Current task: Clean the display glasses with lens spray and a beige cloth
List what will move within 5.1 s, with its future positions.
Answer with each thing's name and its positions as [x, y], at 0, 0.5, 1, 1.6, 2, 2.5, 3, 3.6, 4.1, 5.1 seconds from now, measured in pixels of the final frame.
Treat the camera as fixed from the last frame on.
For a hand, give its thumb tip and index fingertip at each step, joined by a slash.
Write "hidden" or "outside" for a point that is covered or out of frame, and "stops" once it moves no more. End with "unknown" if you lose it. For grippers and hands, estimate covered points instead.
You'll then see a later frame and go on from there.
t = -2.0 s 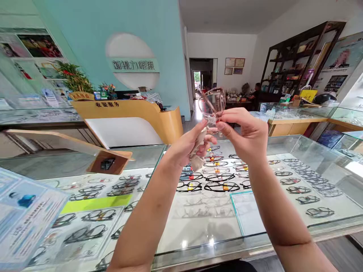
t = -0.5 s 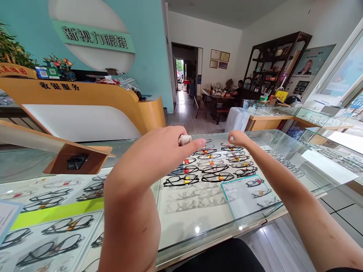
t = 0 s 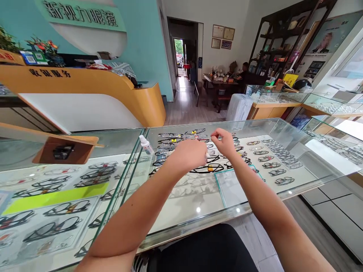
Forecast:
beige cleaning cloth: [171, 134] [186, 135] [197, 136] [177, 151] [180, 152] [181, 152] [182, 152] [180, 152] [183, 154] [173, 151]
black glasses with orange tag: [207, 168] [210, 168] [206, 145] [191, 145] [193, 144] [193, 144] [192, 144] [194, 143] [195, 144] [183, 136]
left hand: [200, 161]/[198, 162] [203, 166]/[204, 165] [205, 143]/[198, 147] [188, 146]/[186, 149] [193, 151]/[189, 146] [193, 150]/[190, 146] [193, 150]/[190, 146] [190, 149]/[187, 144] [194, 151]/[191, 148] [185, 146]/[182, 141]
right hand: [213, 137]/[212, 139] [217, 134]/[221, 139] [219, 135]/[223, 139] [192, 150]/[197, 154] [193, 146]/[199, 151] [194, 145]/[200, 150] [196, 144]/[199, 150] [209, 132]/[210, 127] [196, 141]/[209, 126] [202, 150]/[195, 137]

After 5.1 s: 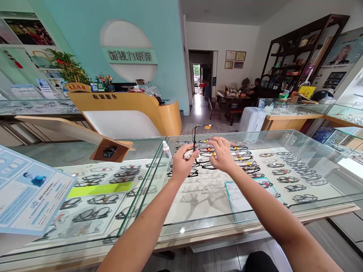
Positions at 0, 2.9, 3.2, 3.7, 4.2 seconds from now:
beige cleaning cloth: [188, 154] [192, 159] [193, 160] [196, 159] [168, 163]
black glasses with orange tag: [196, 142] [200, 146] [201, 148] [207, 149] [216, 143]
left hand: [198, 150]/[196, 147] [200, 155]/[199, 151] [203, 157]/[200, 152] [209, 164]/[197, 152] [173, 141]/[169, 147]
right hand: [213, 156]/[207, 144] outside [206, 158]/[203, 152] [205, 152]/[202, 157] [214, 144]/[214, 152]

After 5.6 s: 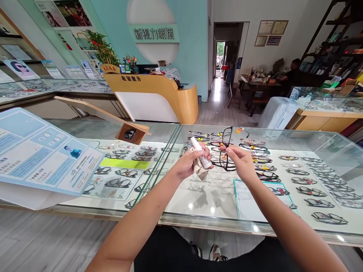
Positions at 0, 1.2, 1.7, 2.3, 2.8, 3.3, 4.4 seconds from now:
beige cleaning cloth: [201, 170] hidden hidden [169, 140] [172, 142] [180, 148] [204, 163]
black glasses with orange tag: [226, 148] [221, 155] [224, 151] [227, 148] [227, 148] [230, 147] [222, 156]
small white spray bottle: [200, 153] [201, 158] [200, 156] [170, 138] [175, 141] [177, 145] [177, 145]
left hand: [205, 153]/[203, 150] [205, 150]/[204, 164] [204, 150]/[203, 161] [177, 136]/[174, 137] [183, 143]/[178, 142] unknown
right hand: [225, 149]/[220, 153] [220, 156]/[216, 162] [225, 151]/[217, 155] [230, 147]/[223, 150] [230, 148]/[223, 150] [233, 146]/[226, 148] [225, 157]/[217, 162]

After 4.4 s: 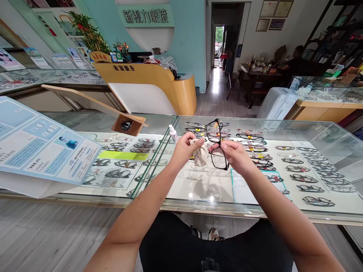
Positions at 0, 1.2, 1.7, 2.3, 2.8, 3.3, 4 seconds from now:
beige cleaning cloth: [200, 152] [203, 155] [209, 147] [208, 152] [209, 155] [209, 160] [212, 159]
black glasses with orange tag: [217, 144] [204, 161] [219, 141] stops
left hand: [205, 139]/[194, 143] [204, 136]/[196, 144] [211, 146]/[200, 141] [212, 151]/[211, 148] [215, 154]/[202, 153] [213, 150]/[208, 146] [212, 149]/[206, 146]
right hand: [221, 144]/[213, 149] [205, 165]/[199, 173] [222, 140]/[214, 144] [221, 142]/[216, 149] [220, 140]/[215, 144] stops

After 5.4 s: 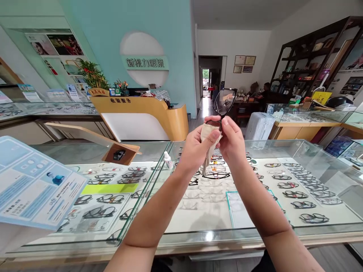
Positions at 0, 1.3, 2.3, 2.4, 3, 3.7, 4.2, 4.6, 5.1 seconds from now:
beige cleaning cloth: [209, 141] [210, 143] [212, 137] [212, 137] [213, 136] [208, 134] [203, 140] [208, 142] [210, 140]
black glasses with orange tag: [221, 117] [219, 118] [221, 116] [221, 117] [223, 116] [217, 118] [211, 122] [216, 120] [217, 119]
left hand: [222, 129]/[220, 129] [215, 127]/[214, 129] [222, 134]/[221, 129] [223, 134]/[221, 126] [225, 134]/[222, 134] [219, 132]/[216, 123] [210, 125]/[210, 129] [214, 129]/[213, 138] [221, 141]/[220, 125]
right hand: [221, 116]/[213, 125] [220, 119]/[213, 125] [224, 117]/[215, 121] [223, 118]/[215, 121] [226, 117]/[218, 121] [218, 119]/[210, 124] [212, 125]/[202, 131] [220, 119]/[209, 123] [221, 118]/[211, 123]

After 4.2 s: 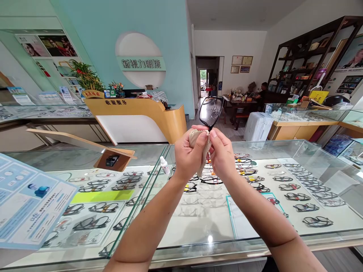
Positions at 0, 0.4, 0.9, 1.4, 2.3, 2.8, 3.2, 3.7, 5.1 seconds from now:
beige cleaning cloth: [200, 147] [206, 150] [209, 146] [203, 148] [185, 141] [186, 139] [192, 142] [191, 138] [189, 141]
black glasses with orange tag: [209, 127] [215, 124] [215, 124] [211, 126] [203, 138] [201, 140] [203, 139] [200, 143] [199, 148]
left hand: [207, 131]/[208, 134] [213, 134]/[212, 144] [221, 148]/[218, 129] [209, 133]/[210, 137] [171, 112]/[186, 118] [187, 120]/[191, 126] [199, 130]/[195, 126] [204, 133]/[196, 133] [194, 123]/[193, 134]
right hand: [210, 130]/[199, 137] [219, 123]/[207, 128] [220, 122]/[209, 127] [213, 128]/[199, 134] [204, 138]/[197, 146] [200, 141]/[196, 151] [204, 138]/[199, 150] [200, 143]/[198, 154] [195, 148]/[190, 158]

